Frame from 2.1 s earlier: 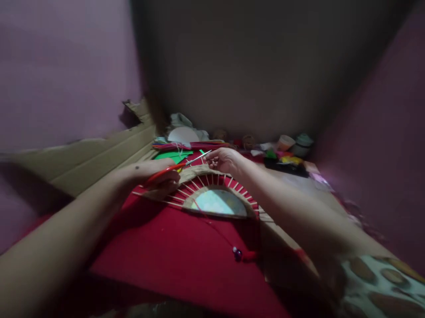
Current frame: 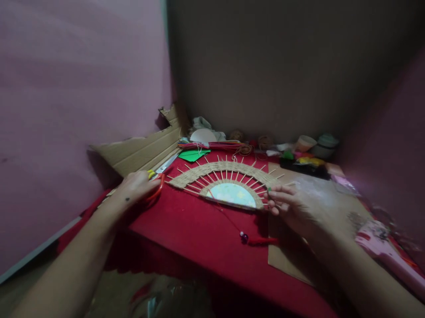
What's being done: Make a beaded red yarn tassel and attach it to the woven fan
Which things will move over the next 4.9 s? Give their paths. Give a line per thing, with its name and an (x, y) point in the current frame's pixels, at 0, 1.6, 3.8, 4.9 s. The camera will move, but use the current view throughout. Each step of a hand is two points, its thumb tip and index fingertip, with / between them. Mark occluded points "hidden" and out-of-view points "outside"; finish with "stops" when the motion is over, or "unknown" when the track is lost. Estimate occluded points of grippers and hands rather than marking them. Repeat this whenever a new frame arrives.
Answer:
scissors with red and yellow handles: (157, 176) (197, 154) (240, 205) hidden
left hand: (160, 179)/(150, 188) (270, 191)/(263, 194) (226, 221)/(224, 213) unknown
right hand: (267, 194)/(272, 190) (265, 194)/(269, 187) (276, 191)/(283, 194) (272, 192)/(280, 194)

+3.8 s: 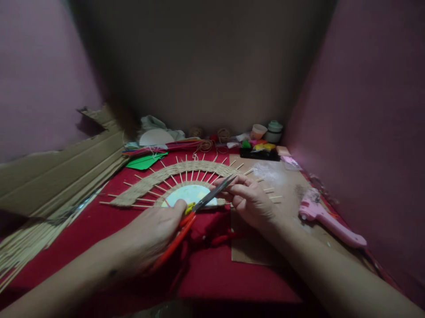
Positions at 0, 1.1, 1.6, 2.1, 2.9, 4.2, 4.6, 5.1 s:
scissors with red and yellow handles: (189, 214) hidden hidden (149, 164) (139, 165) stops
small green strip: hidden hidden hidden (212, 201) (216, 191) (209, 194) stops
right hand: (227, 188)/(235, 188) (224, 189)/(233, 189) (223, 189)/(232, 188) (211, 204)/(215, 205) (216, 194)/(219, 182) (218, 190)/(223, 191) (221, 194)/(222, 191) (223, 194)/(223, 191)

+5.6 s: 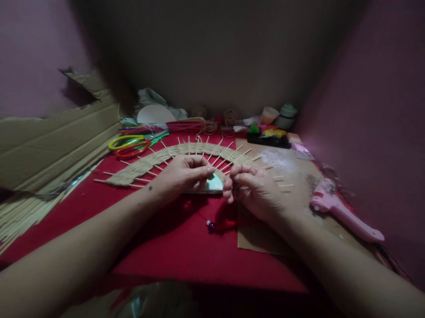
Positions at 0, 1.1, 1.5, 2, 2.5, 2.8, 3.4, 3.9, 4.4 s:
small green strip: (214, 175) (214, 182) (218, 213) (219, 223) (222, 222) (222, 224) (221, 223) stops
beaded red yarn tassel: (222, 226) (222, 226) (222, 224) (224, 224) (228, 221) (228, 219) (228, 224) (228, 218) (227, 215)
left hand: (217, 169)/(211, 177) (217, 177)/(212, 182) (220, 209)/(215, 215) (217, 217)/(218, 226) (219, 215)/(220, 225) (219, 217)/(217, 228) (220, 217)/(219, 226) (221, 216)/(218, 224) (226, 220)/(218, 227)
right hand: (231, 179)/(232, 174) (233, 222)/(230, 229) (234, 224)/(227, 222) (229, 226)/(228, 228) (228, 225)/(227, 230) (228, 227)/(231, 230) (224, 232)/(226, 235) (223, 226)/(227, 233) (223, 223)/(225, 232)

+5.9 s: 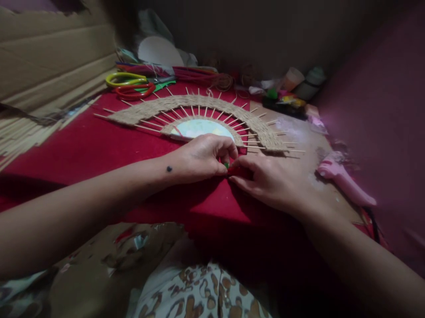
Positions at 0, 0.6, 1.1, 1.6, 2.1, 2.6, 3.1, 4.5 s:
left hand: (225, 172)/(236, 165) (227, 175)/(236, 161) (230, 175)/(235, 159) (228, 173)/(234, 162) (227, 171)/(233, 164) (230, 171)/(234, 165) (226, 169)/(234, 165) (226, 173)/(225, 177)

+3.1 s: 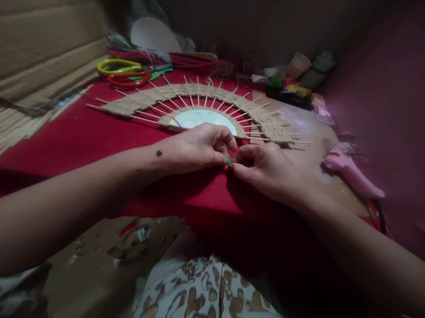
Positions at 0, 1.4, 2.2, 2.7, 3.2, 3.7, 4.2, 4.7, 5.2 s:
left hand: (227, 161)/(236, 157) (227, 166)/(227, 170) (224, 163)/(227, 170) (222, 164)/(225, 169) (222, 164)/(223, 171) (221, 163)/(223, 167) (221, 163)/(224, 168) (221, 160)/(226, 153) (218, 162)/(222, 158)
right hand: (235, 167)/(235, 173) (233, 167)/(236, 166) (233, 167)/(235, 171) (230, 164)/(242, 173) (235, 167)/(234, 173) (235, 166)/(228, 165) (233, 167)/(231, 174) (232, 165)/(231, 173) (229, 161)/(235, 167)

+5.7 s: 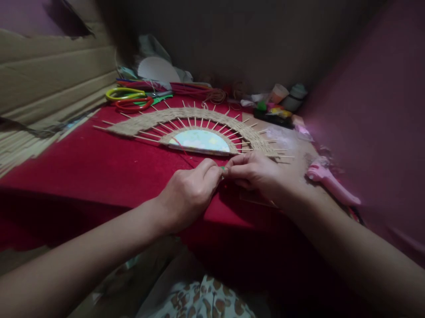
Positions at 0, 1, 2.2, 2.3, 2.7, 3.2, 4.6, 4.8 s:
small green strip: (224, 170) (224, 173) (229, 176) (229, 175) (229, 177) hidden hidden hidden
left hand: (220, 178)/(218, 180) (219, 176)/(221, 181) (221, 181)/(225, 183) (222, 181)/(225, 182) (223, 182)/(224, 184) (223, 182)/(227, 184) (229, 182)/(231, 183) (230, 182)/(231, 181)
right hand: (223, 176)/(233, 179) (223, 177)/(232, 179) (227, 180)/(235, 181) (229, 180)/(236, 181) (230, 184)/(239, 185) (224, 178)/(242, 182) (228, 173)/(244, 179) (228, 174)/(244, 180)

